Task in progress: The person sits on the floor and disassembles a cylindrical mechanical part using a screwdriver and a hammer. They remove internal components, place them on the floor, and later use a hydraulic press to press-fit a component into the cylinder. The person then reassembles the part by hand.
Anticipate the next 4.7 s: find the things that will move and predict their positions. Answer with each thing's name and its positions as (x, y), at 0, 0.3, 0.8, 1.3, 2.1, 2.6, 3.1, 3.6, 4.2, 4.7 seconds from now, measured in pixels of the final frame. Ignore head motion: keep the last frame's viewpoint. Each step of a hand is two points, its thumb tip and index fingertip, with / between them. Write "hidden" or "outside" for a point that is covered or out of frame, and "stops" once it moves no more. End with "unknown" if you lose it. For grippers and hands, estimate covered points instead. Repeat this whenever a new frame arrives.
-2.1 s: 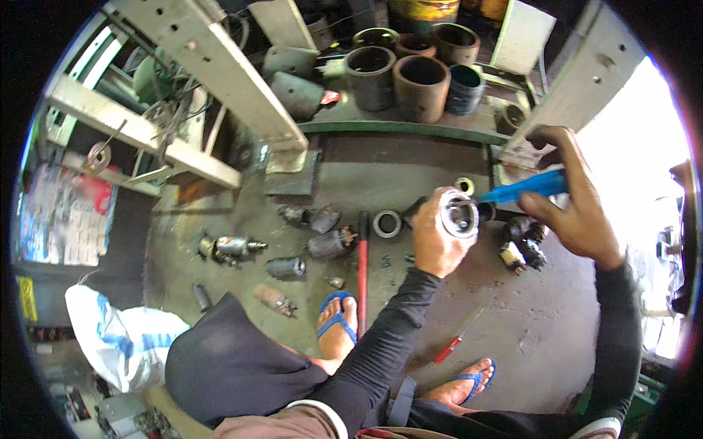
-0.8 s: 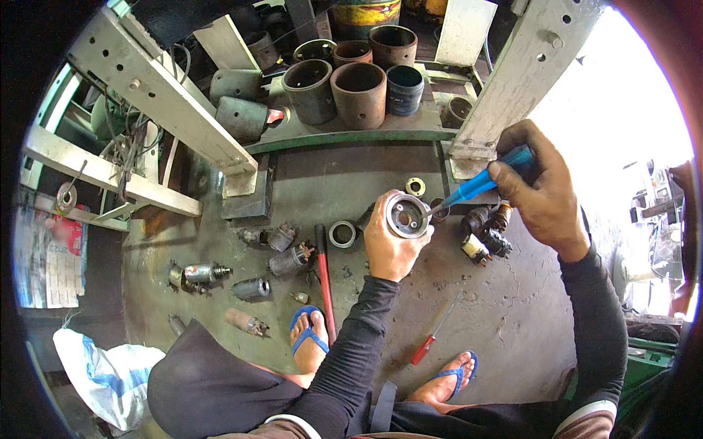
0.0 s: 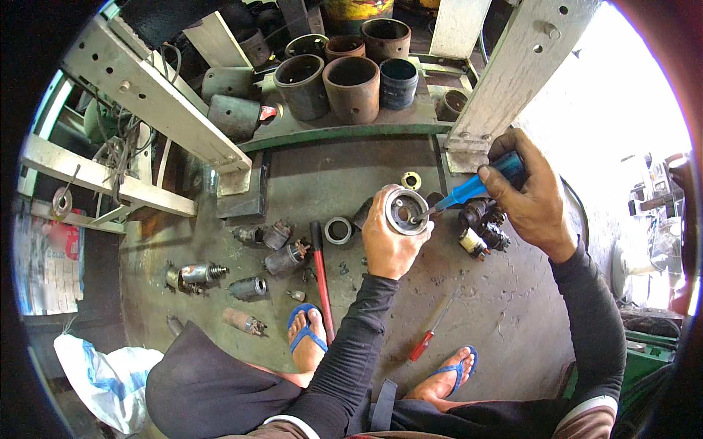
grooved metal pulley: (406, 212) (403, 214) (401, 213) (392, 204) (426, 174) (452, 190) (404, 190) (329, 252) (286, 292) (279, 289)
blue-handled screwdriver: (467, 191) (463, 198) (458, 197) (470, 188) (507, 157) (540, 182) (490, 159) (396, 215) (302, 289) (311, 282)
left hand: (429, 225)/(400, 190) (424, 228)/(398, 194) (423, 228)/(399, 194) (420, 221)/(392, 186) (456, 196)/(432, 153) (478, 215)/(456, 172) (434, 215)/(404, 171) (361, 285)/(335, 236) (306, 320)/(290, 279) (300, 309)/(282, 279)
right hand: (484, 170)/(497, 157) (476, 181)/(489, 160) (485, 187)/(485, 156) (466, 192)/(469, 148) (515, 145)/(517, 100) (544, 173)/(550, 140) (498, 155)/(491, 117) (413, 203)/(402, 150) (323, 291)/(311, 246) (326, 266)/(335, 248)

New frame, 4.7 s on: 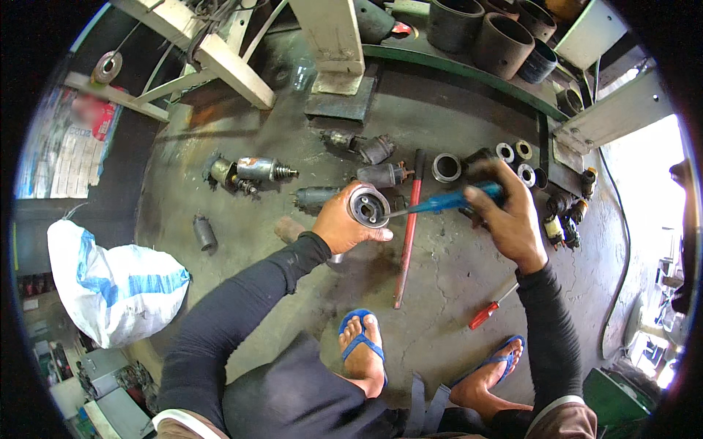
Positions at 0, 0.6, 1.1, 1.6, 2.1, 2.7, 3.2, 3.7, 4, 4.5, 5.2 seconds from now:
grooved metal pulley: (369, 207) (289, 263) (260, 266) (265, 263) (258, 262) (275, 270) (294, 272) (319, 282) (345, 280) (284, 282) (264, 236)
blue-handled screwdriver: (439, 203) (450, 260) stops
shiny silver metal cylinder: (335, 257) (335, 257) (465, 191) (530, 205) stops
brownish metal cylinder with holes in its end: hidden hidden hidden hidden (375, 197) (353, 207) (357, 207) (395, 221) (406, 187) (375, 210) (322, 252)
left hand: (389, 237)/(374, 197) (318, 276)/(290, 248) (286, 270)/(260, 253) (287, 265)/(269, 250) (275, 260)/(261, 251) (301, 273)/(272, 259) (318, 279)/(290, 262) (341, 294)/(314, 270) (368, 296)/(343, 268) (313, 285)/(278, 271) (247, 253)/(270, 215)
right hand: (466, 190)/(473, 177) (397, 296)/(382, 273) (458, 211)/(485, 170) (528, 212)/(541, 190) (370, 210)/(374, 181) (352, 220)/(350, 187) (353, 221)/(350, 188) (389, 229)/(392, 212) (402, 193)/(406, 172) (332, 269)/(333, 233) (322, 281)/(326, 237)

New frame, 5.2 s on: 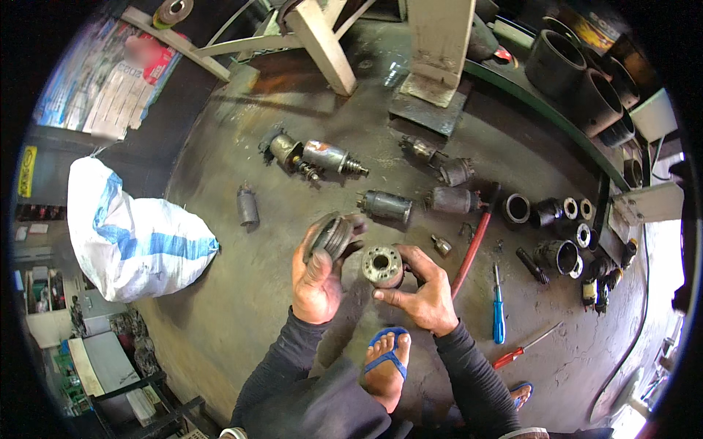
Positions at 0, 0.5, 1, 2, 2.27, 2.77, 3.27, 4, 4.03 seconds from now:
grooved metal pulley: (332, 238) (404, 271) (428, 275) (438, 288) (422, 263) (425, 283) (426, 292) (440, 289) (440, 290)
brownish metal cylinder with holes in its end: (383, 266) (425, 289) (442, 287) hidden hidden hidden hidden (422, 291) (422, 292)
left hand: (313, 256)/(339, 215) (382, 323)/(414, 232) (432, 330)/(426, 235) (470, 321)/(442, 248) (450, 284)/(427, 245) (442, 302)/(424, 257) (438, 314)/(427, 268) (443, 308)/(432, 280) (442, 306)/(431, 278)
right hand: (376, 297)/(390, 251) (415, 316)/(438, 267) (433, 311)/(464, 263) (431, 302)/(452, 265) (432, 311)/(438, 272) (440, 300)/(449, 293) (437, 299)/(444, 290) (454, 267)/(442, 268) (454, 268)/(441, 269)

